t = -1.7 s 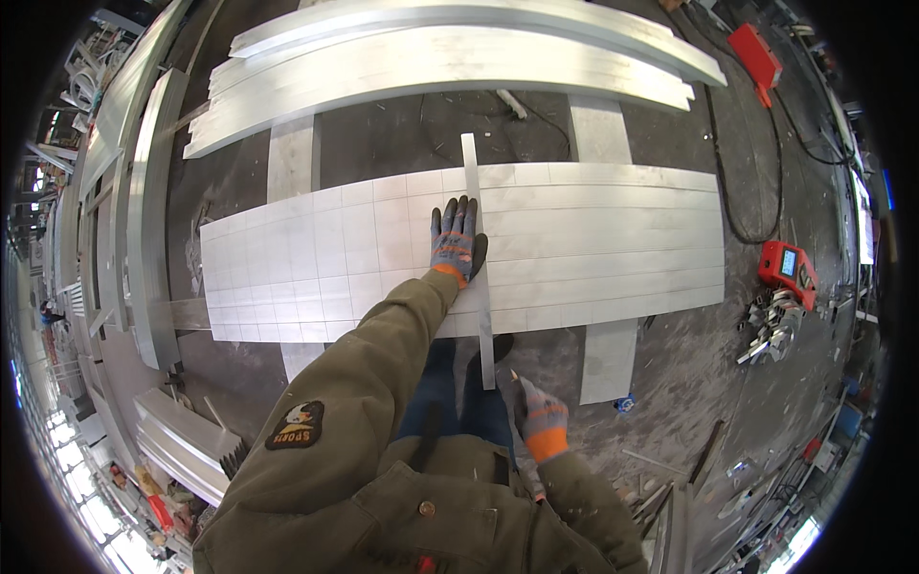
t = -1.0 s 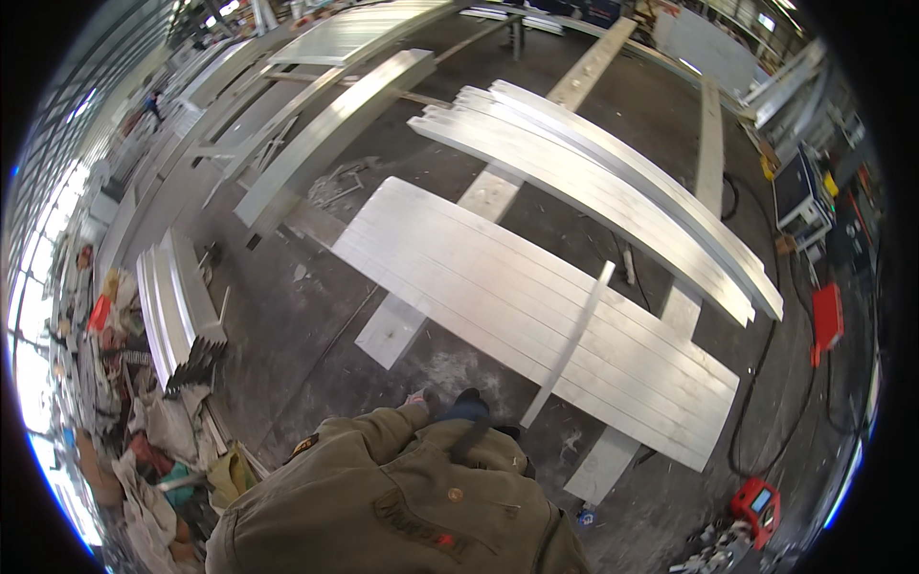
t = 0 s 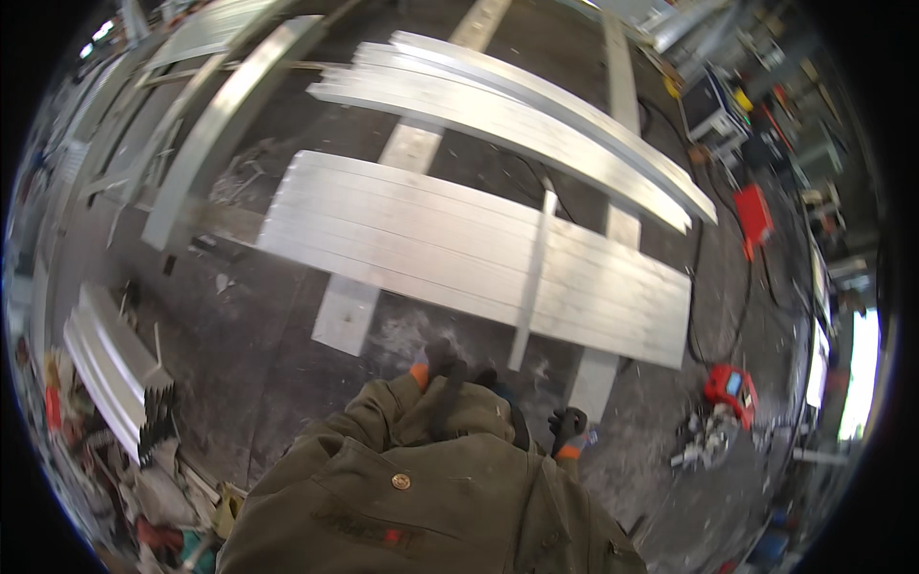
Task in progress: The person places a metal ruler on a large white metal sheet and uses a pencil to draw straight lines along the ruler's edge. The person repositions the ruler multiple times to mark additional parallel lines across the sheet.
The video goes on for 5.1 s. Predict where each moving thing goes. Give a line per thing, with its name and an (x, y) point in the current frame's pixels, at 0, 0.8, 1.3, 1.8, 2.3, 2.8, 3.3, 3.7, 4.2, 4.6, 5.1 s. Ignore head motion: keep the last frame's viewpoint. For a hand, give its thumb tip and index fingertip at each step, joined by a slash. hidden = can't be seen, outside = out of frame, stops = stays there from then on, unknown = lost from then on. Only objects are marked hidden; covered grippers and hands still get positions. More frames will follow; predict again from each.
long narrow metal ruler bar: (536, 280) (536, 280) (536, 280) (542, 274) (553, 274) (553, 274) (556, 276) (558, 274) (556, 275) (541, 279) (557, 275)
left hand: (451, 349)/(452, 342) (425, 308)/(429, 323) (510, 271)/(498, 241) (531, 271)/(527, 236) (543, 266)/(538, 236) (540, 262)/(539, 234) stops
right hand: (569, 409)/(569, 408) (575, 408)/(573, 411) (481, 378)/(487, 378) (478, 379)/(480, 376) (490, 381)/(490, 377) (490, 381)/(490, 377) (496, 380)/(494, 376) stops

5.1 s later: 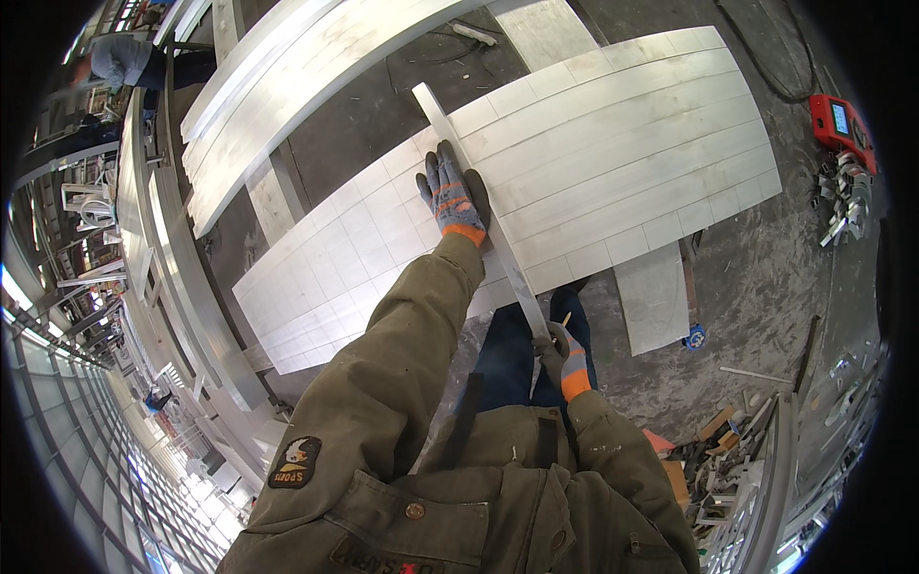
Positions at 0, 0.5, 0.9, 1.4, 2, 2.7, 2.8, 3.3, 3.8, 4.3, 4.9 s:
long narrow metal ruler bar: (485, 214) (487, 214) (487, 213) (487, 213) (486, 212) (490, 208) (489, 208) (487, 207) (490, 210) (489, 214) (521, 201)
thin wooden pencil: (566, 320) (565, 321) (566, 319) (565, 321) (569, 321) (507, 178) (495, 160) (487, 163) (547, 299) (559, 316) (586, 306)
left hand: (471, 172)/(442, 143) (473, 174)/(445, 146) (473, 174)/(444, 145) (471, 173)/(443, 144) (469, 176)/(443, 146) (476, 182)/(450, 150) (478, 182)/(451, 150) (482, 182)/(454, 153) (478, 181)/(452, 150) (493, 181)/(448, 143) (518, 169)/(476, 131)
right hand: (535, 338)/(537, 327) (537, 337)/(538, 326) (537, 338)/(537, 328) (535, 337)/(536, 327) (538, 337)/(543, 323) (530, 197)/(527, 177) (512, 179)/(508, 161) (505, 184)/(499, 165) (566, 324)/(554, 301) (537, 349)/(550, 327) (563, 337)/(576, 311)

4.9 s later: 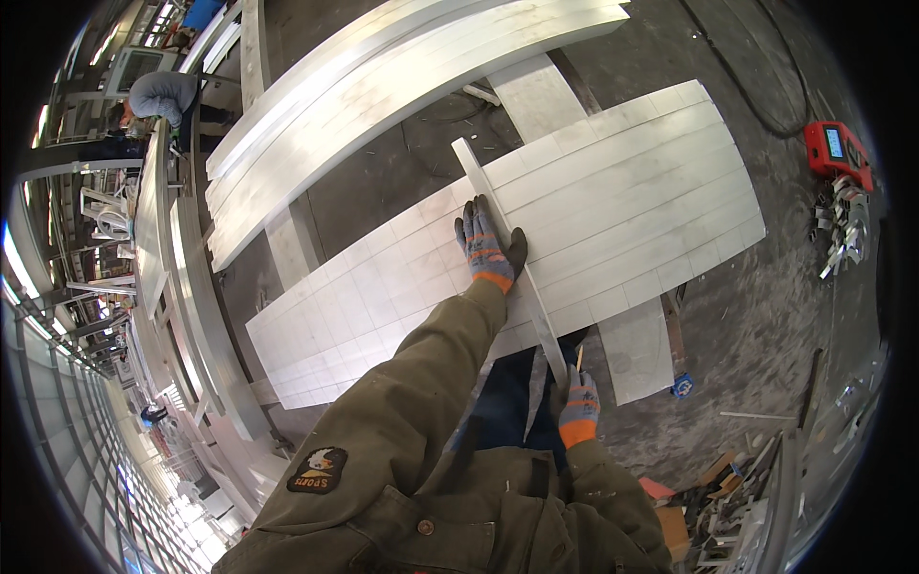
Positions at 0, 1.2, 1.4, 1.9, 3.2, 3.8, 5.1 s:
thin wooden pencil: (580, 359) (577, 360) (578, 360) (579, 361) (576, 360) (576, 362) (574, 306)
right hand: (557, 388)/(571, 364) (560, 391)/(570, 365) (559, 388)/(570, 365) (560, 388)/(571, 365) (554, 386)/(569, 366) (558, 390)/(570, 366) (577, 340)/(582, 311)

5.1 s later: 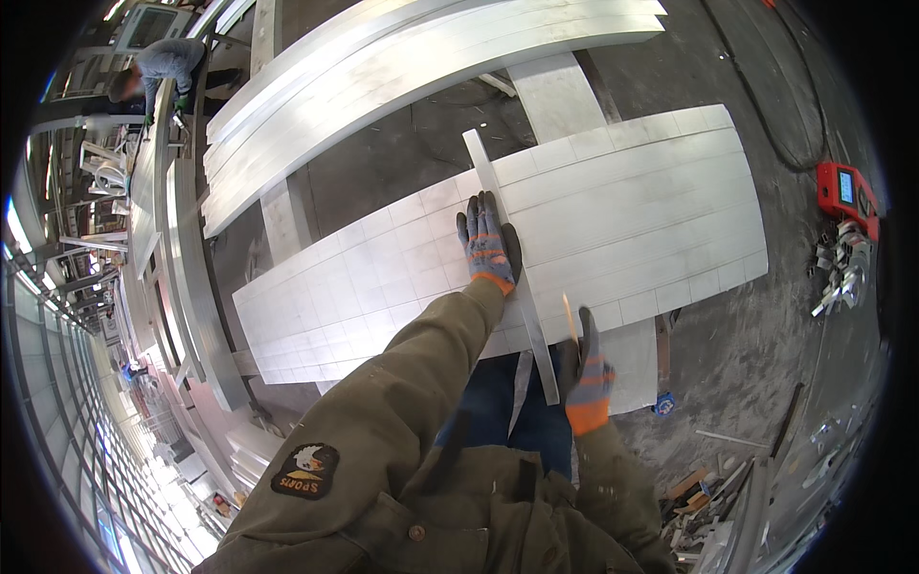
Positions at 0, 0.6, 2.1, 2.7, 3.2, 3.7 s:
long narrow metal ruler bar: (517, 264) (518, 264) (515, 265) (546, 254) stops
thin wooden pencil: (570, 314) (510, 202) (564, 359) (591, 361) (596, 353) (593, 352)
left hand: (506, 228)/(486, 194) (524, 238)/(493, 198) (519, 231)/(485, 192) (552, 229)/(513, 184) (551, 221)/(516, 178) (547, 220)/(513, 179)
right hand: (568, 349)/(577, 321) (525, 228)/(518, 204) (545, 393)/(558, 369) (575, 405)/(581, 369) (578, 393)/(588, 362) (571, 391)/(585, 363)

